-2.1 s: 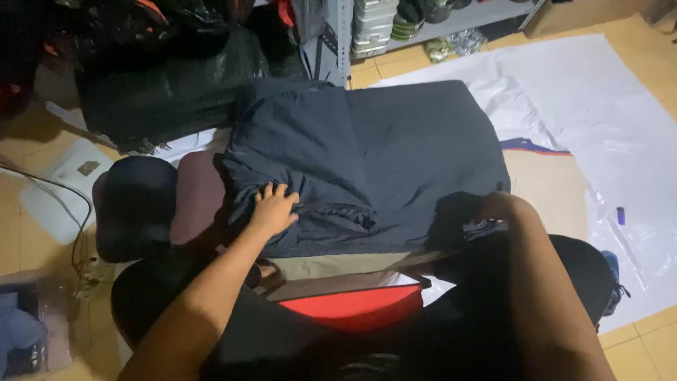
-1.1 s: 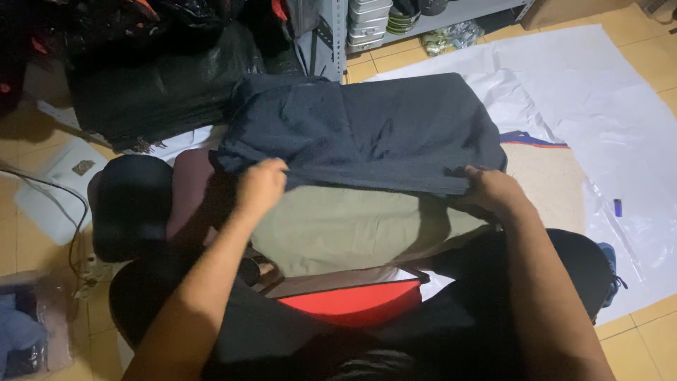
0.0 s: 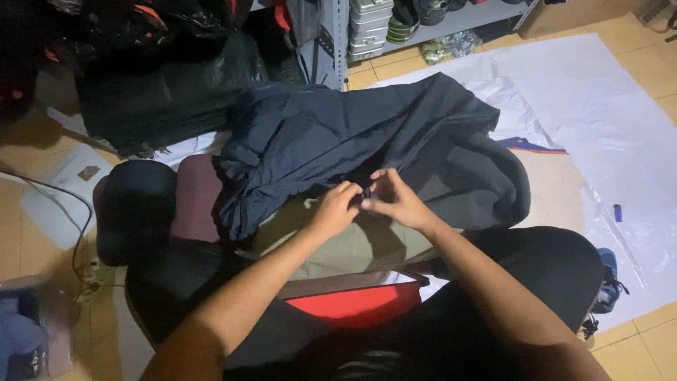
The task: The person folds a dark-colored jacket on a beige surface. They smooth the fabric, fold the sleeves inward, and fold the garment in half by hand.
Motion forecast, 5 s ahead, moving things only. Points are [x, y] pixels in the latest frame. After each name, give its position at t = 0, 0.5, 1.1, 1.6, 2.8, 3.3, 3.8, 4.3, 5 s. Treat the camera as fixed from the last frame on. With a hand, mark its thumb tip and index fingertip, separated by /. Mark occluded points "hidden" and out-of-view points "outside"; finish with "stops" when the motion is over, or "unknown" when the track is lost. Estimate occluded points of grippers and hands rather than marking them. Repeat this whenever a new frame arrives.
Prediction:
left hand: [358, 205]/[362, 193] [305, 177]/[307, 163] [314, 191]/[319, 182] [288, 190]/[290, 160] [433, 200]/[428, 194] [395, 201]/[395, 192] [344, 215]/[339, 212] [342, 222]/[339, 208] [347, 202]/[348, 185]
right hand: [363, 208]/[371, 180] [402, 228]/[416, 189] [465, 186]/[476, 168] [463, 165]/[464, 171] [521, 144]/[515, 137] [490, 162]/[506, 133] [484, 169]/[481, 170] [398, 214]/[388, 193] [375, 192]/[374, 187]

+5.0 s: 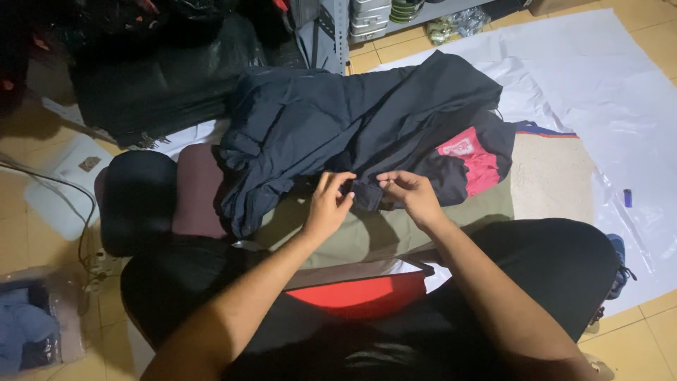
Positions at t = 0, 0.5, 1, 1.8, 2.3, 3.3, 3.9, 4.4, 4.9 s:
left hand: [350, 194]/[351, 177] [364, 198]/[363, 198] [364, 200]/[365, 202] [371, 208]/[363, 204] [372, 202]/[355, 187] [361, 192]/[361, 186] [349, 194]/[351, 187] [358, 197]/[360, 194] [354, 193]/[357, 191]
right hand: [380, 184]/[379, 178] [373, 198]/[372, 185] [378, 190]/[374, 185] [402, 169]/[399, 157] [378, 183]/[378, 162] [372, 197]/[375, 168] [440, 176]/[431, 166] [371, 196]/[374, 193] [389, 191]/[392, 192]

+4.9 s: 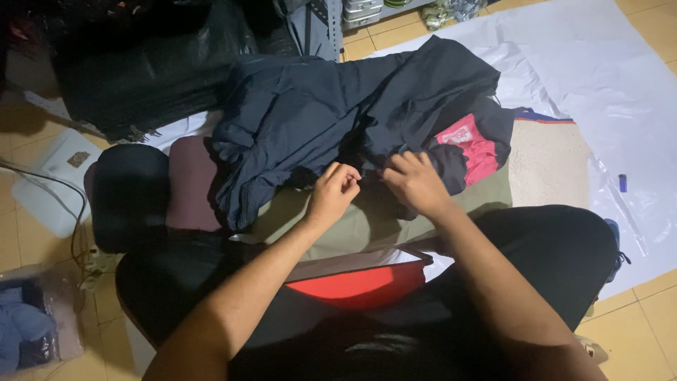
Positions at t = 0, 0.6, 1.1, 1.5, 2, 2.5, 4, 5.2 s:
left hand: [351, 181]/[355, 180] [352, 181]/[357, 178] [339, 178]/[340, 176] [345, 182]/[347, 178] [343, 184]/[344, 178] stops
right hand: [387, 179]/[390, 180] [385, 197]/[386, 164] [453, 146]/[450, 142] [370, 192]/[365, 162] [357, 184]/[362, 182] [448, 155]/[447, 147] [370, 196]/[379, 167] [415, 159]/[418, 154]

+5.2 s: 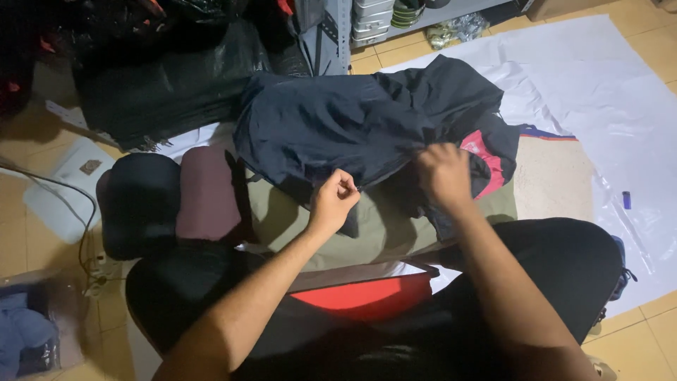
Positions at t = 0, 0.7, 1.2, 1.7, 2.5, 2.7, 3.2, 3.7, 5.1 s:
dark navy jacket with pink inner patch: [378, 132] [380, 131] [379, 129] [379, 134] [380, 130] [383, 129] [388, 129] [399, 127] [384, 142]
left hand: [354, 195]/[351, 192] [357, 201]/[353, 196] [356, 199]/[353, 196] [355, 196]/[350, 194] [328, 179]/[326, 174] [339, 185]/[336, 180] [341, 187]/[336, 183] [347, 191]/[342, 187] [283, 164]/[284, 145]
right hand: [421, 172]/[424, 167] [369, 191]/[362, 181] [414, 167]/[414, 167] [366, 197]/[373, 198] [461, 154]/[456, 150] [464, 158]/[465, 152] [407, 174]/[405, 173] [381, 193]/[393, 175] [306, 176]/[316, 180]

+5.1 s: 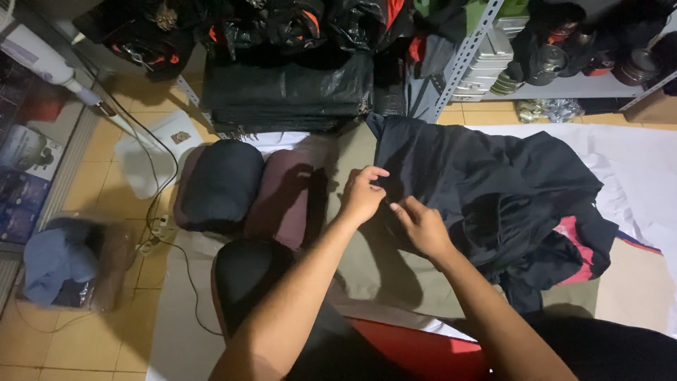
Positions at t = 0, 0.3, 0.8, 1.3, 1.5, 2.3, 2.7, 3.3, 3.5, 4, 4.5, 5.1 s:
dark navy jacket with pink inner patch: [487, 201] [485, 200] [474, 192] [469, 194] [467, 191] [465, 191] [469, 196] [455, 190] [456, 188] [453, 186] [454, 185] [462, 182]
left hand: [378, 192]/[385, 175] [397, 197]/[403, 193] [340, 147]/[340, 144] [412, 214]/[412, 197] [390, 185]/[392, 180] [366, 191]/[362, 187] [364, 193]/[366, 191] [157, 68]/[119, 40] [150, 59]/[92, 33] [159, 48]/[111, 18] [194, 67]/[157, 51] [408, 228]/[390, 174]
right hand: [395, 209]/[401, 215] [400, 204]/[409, 204] [465, 215]/[471, 201] [422, 213]/[428, 202] [425, 216]/[433, 198] [460, 188]/[464, 188] [419, 226]/[431, 213] [422, 239]/[439, 230] [430, 251]/[444, 223] [424, 242]/[442, 224] [421, 236]/[441, 222] [432, 171]/[426, 167]

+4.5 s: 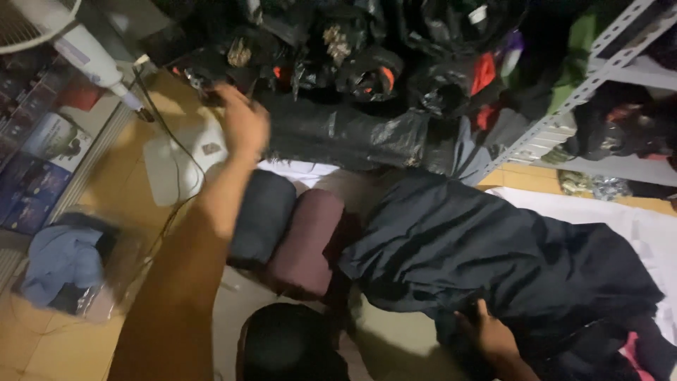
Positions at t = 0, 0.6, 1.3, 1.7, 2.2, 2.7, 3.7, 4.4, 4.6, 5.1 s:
dark navy jacket with pink inner patch: [499, 265] [535, 292] [507, 300] [530, 315] [490, 290] [494, 297] [517, 306] [508, 301] [501, 300] [499, 298]
left hand: [253, 104]/[218, 84] [472, 341]/[447, 259] [379, 196]/[378, 193] [464, 296]/[470, 285] [377, 215]/[367, 199] [390, 242]/[402, 225] [463, 315]/[485, 273] [433, 271]/[433, 256] [386, 225]/[384, 215] [351, 202]/[345, 191]
right hand: [457, 315]/[478, 300] [498, 267]/[490, 259] outside/[476, 373] [425, 312]/[456, 272] [529, 295]/[543, 281] [616, 332]/[560, 312] [523, 325]/[511, 317] [656, 325]/[645, 310] [560, 377]/[565, 375] outside

